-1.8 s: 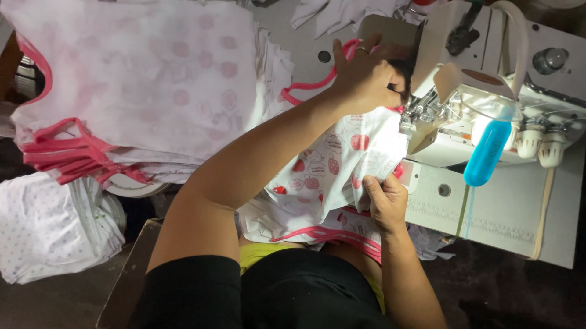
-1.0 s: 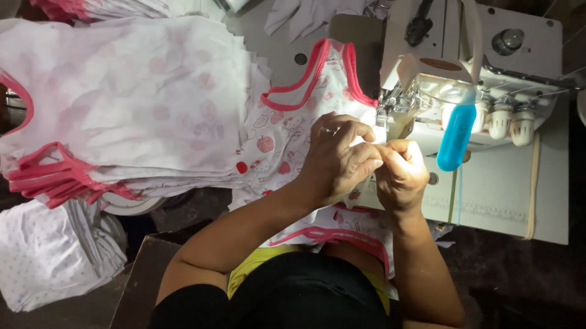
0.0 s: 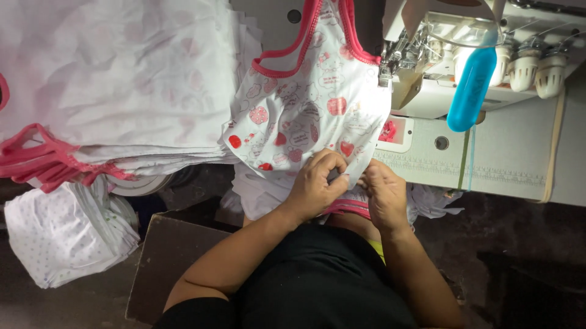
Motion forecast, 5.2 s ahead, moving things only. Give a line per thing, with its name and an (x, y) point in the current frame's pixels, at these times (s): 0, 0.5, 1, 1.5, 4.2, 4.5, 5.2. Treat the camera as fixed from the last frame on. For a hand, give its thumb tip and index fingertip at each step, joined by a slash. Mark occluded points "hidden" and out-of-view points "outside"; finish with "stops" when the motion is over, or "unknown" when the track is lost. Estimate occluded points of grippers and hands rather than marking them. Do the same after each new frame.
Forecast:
white apple-print tank top with pink trim: (311, 114) (313, 119) (321, 95) (316, 55) (100, 78) stops
white cartoon-print tank top with pink trim: (346, 207) (346, 207) (346, 207) (346, 207) (350, 196) (358, 200) (340, 214)
left hand: (349, 175)/(342, 173) (373, 216)/(379, 214) (356, 60)/(363, 37) (295, 25)/(300, 2) (319, 187)/(323, 184) (349, 182)/(347, 181) (310, 207)/(300, 211)
right hand: (373, 165)/(352, 158) (371, 213)/(377, 181) (363, 151)/(363, 142) (354, 153)/(359, 116) (388, 214)/(392, 215) (390, 235)/(394, 232) (408, 248)/(408, 240)

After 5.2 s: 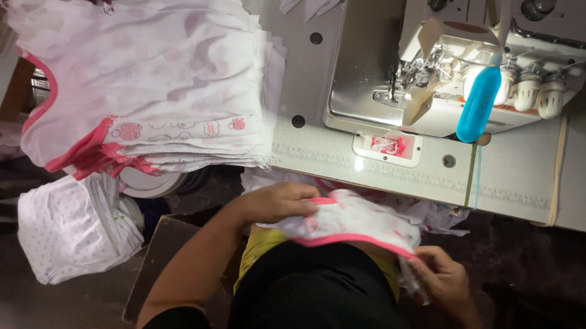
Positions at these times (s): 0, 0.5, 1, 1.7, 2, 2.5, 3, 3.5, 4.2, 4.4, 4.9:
white cartoon-print tank top with pink trim: (348, 222) (295, 157) (293, 165) (299, 171) (301, 172) (297, 176) (298, 175) (322, 231) (316, 126) (320, 123) (334, 118)
left hand: (321, 208)/(311, 213) (292, 80)/(284, 76) (310, 175)/(303, 167) (350, 173)/(345, 167) (354, 183)/(354, 181) (355, 180)/(354, 177) (354, 167)/(350, 167) (341, 211)/(340, 212) (387, 110)/(375, 116) (393, 104)/(380, 111) (389, 71)/(383, 74)
right hand: (413, 261)/(413, 254) (361, 163)/(365, 150) (362, 158)/(364, 151) (366, 172)/(371, 172) (361, 173)/(365, 170) (355, 177)/(357, 173) (376, 181)/(357, 178) (347, 235)/(352, 219) (377, 149)/(374, 138) (384, 145)/(381, 133) (388, 132)/(387, 117)

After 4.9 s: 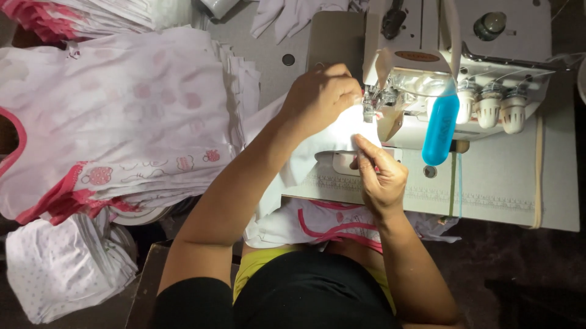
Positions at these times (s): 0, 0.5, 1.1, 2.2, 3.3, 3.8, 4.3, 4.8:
white cartoon-print tank top with pink trim: (307, 142) (315, 142) (314, 140) (315, 139) (308, 154) (283, 145) (288, 138) (294, 133)
left hand: (355, 92)/(350, 95) (346, 77)/(366, 54) (358, 78)/(358, 64) (357, 68)/(357, 57) (340, 76)/(340, 77) (353, 125)/(353, 124) (338, 113)/(354, 105) (337, 112)/(358, 102)
right hand: (360, 152)/(357, 138) (354, 155)/(360, 142) (353, 156)/(359, 144) (355, 155)/(360, 143) (352, 161)/(361, 145) (363, 140)/(358, 141) (344, 144)/(359, 134) (406, 137)/(404, 139)

